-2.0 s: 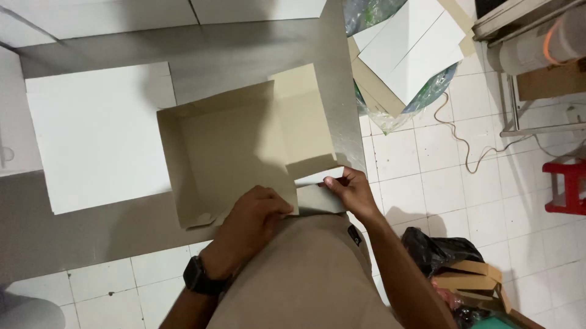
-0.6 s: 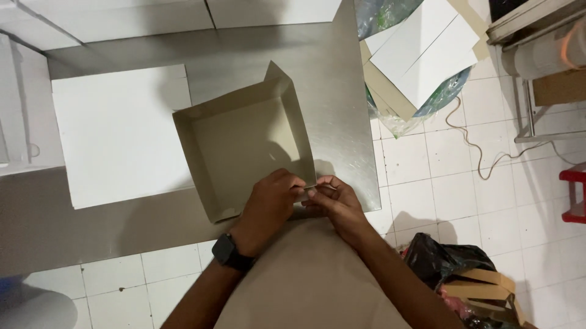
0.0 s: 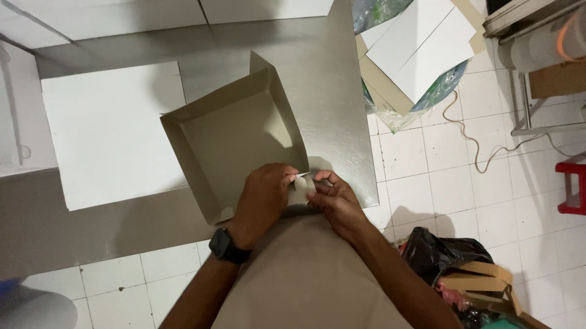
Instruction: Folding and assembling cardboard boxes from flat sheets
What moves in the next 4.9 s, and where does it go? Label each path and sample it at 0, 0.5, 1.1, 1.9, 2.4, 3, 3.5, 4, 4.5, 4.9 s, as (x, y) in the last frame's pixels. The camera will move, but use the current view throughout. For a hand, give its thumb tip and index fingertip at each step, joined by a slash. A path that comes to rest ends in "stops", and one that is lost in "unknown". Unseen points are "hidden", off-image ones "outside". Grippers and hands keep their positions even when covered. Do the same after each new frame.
open brown cardboard box: (237, 146) (237, 149) (241, 150) (238, 144) (235, 146) (238, 167) (232, 166) stops
left hand: (294, 174)/(297, 176) (294, 172)/(296, 174) (298, 181)/(297, 183) (295, 165)/(302, 165) (293, 167)/(299, 166) (321, 202)/(305, 176) (305, 180)/(305, 187) (299, 177)/(303, 184) (300, 183)/(304, 186) (292, 185)/(303, 182)
right hand: (308, 195)/(316, 179) (306, 197)/(314, 180) (308, 192)/(314, 179) (315, 193)/(318, 171) (312, 193)/(315, 170) (311, 182)/(314, 171) (309, 186)/(315, 177) stops

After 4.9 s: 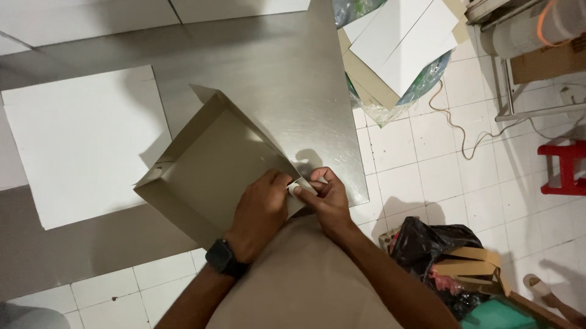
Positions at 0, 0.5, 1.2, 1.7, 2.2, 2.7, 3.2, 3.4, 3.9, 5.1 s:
open brown cardboard box: (217, 172) (216, 172) (219, 173) (221, 174) (220, 176) (211, 183) (217, 145) (205, 130) (205, 136) (217, 131)
left hand: (280, 189)/(290, 186) (281, 195)/(293, 187) (281, 195)/(294, 194) (285, 208)/(298, 200) (296, 212)/(300, 208) (281, 207)/(291, 204) (251, 214)/(253, 215) (195, 226)/(208, 203) (261, 188)/(273, 173) (244, 217)/(247, 222)
right hand: (295, 189)/(310, 179) (295, 190)/(309, 182) (305, 203)/(310, 185) (305, 205)/(312, 185) (306, 200)/(309, 186) (316, 195)/(305, 179) (334, 176)/(332, 169) (330, 178)/(330, 171) (325, 180)/(324, 174) (286, 170)/(293, 170)

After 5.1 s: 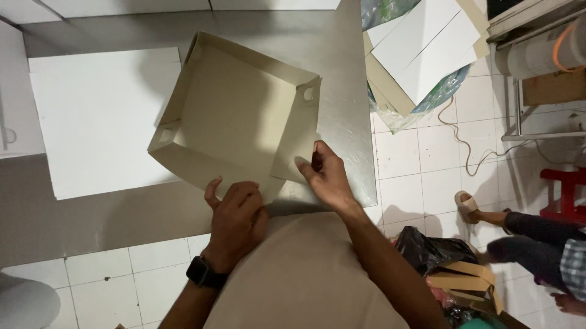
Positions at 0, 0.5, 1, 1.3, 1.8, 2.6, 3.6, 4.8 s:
open brown cardboard box: (238, 117) (240, 115) (238, 113) (240, 111) (237, 114) (239, 119) (258, 120) (262, 105)
left hand: (257, 205)/(260, 209) (268, 202)/(269, 189) (261, 204)/(258, 205) (259, 203)/(257, 208) (258, 198)/(254, 205) (263, 202)/(259, 208) (254, 212)/(258, 210) (274, 173)/(271, 172)
right hand: (301, 163)/(308, 163) (295, 163)/(299, 157) (300, 162)/(302, 154) (300, 160)/(301, 150) (295, 169)/(300, 159) (285, 181)/(284, 169) (287, 177)/(296, 164) (282, 187)/(287, 173)

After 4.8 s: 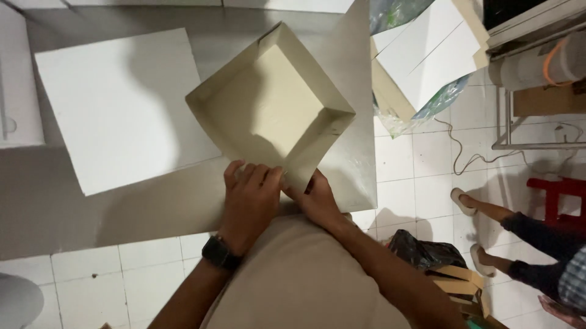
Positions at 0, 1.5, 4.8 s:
open brown cardboard box: (271, 106) (282, 92) (317, 82)
left hand: (281, 175)/(278, 174) (290, 166)/(292, 161) unknown
right hand: (287, 188)/(292, 175) (301, 170)/(312, 160) unknown

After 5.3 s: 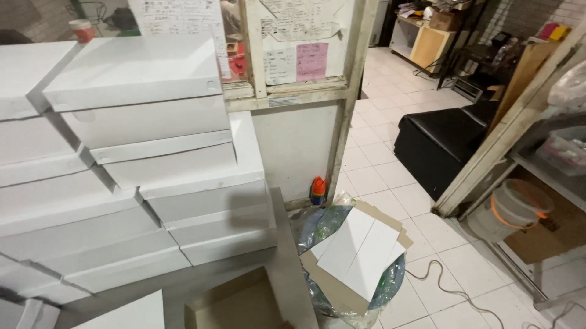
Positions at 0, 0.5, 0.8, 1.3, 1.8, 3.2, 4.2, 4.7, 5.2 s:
open brown cardboard box: (233, 306) outside outside outside outside hidden hidden hidden hidden
flat white and tan cardboard sheet: (128, 315) (128, 315) (128, 315) outside outside outside outside (203, 322) (202, 322)

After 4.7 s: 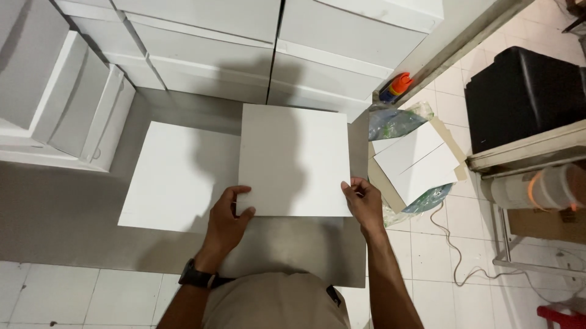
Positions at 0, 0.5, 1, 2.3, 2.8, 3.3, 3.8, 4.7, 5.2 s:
open brown cardboard box: hidden hidden hidden (208, 158) (189, 146) stops
flat white and tan cardboard sheet: (295, 161) (294, 163) (258, 160) (344, 208) (311, 190) stops
left hand: (250, 210)/(248, 191) (258, 213)/(249, 197) (220, 211)/(210, 197) (265, 222)/(264, 196) (268, 231)/(274, 216) (270, 213)/(282, 206) (275, 221)/(282, 216) (289, 226)/(293, 223) (285, 226)/(290, 226)
right hand: (343, 184)/(346, 186) (345, 183)/(348, 184) (310, 181)/(313, 182) (391, 231)/(396, 234) (351, 218)/(347, 224) (345, 220)/(346, 226) (329, 247)/(330, 216) (313, 232)/(309, 232) (303, 232)/(303, 225)

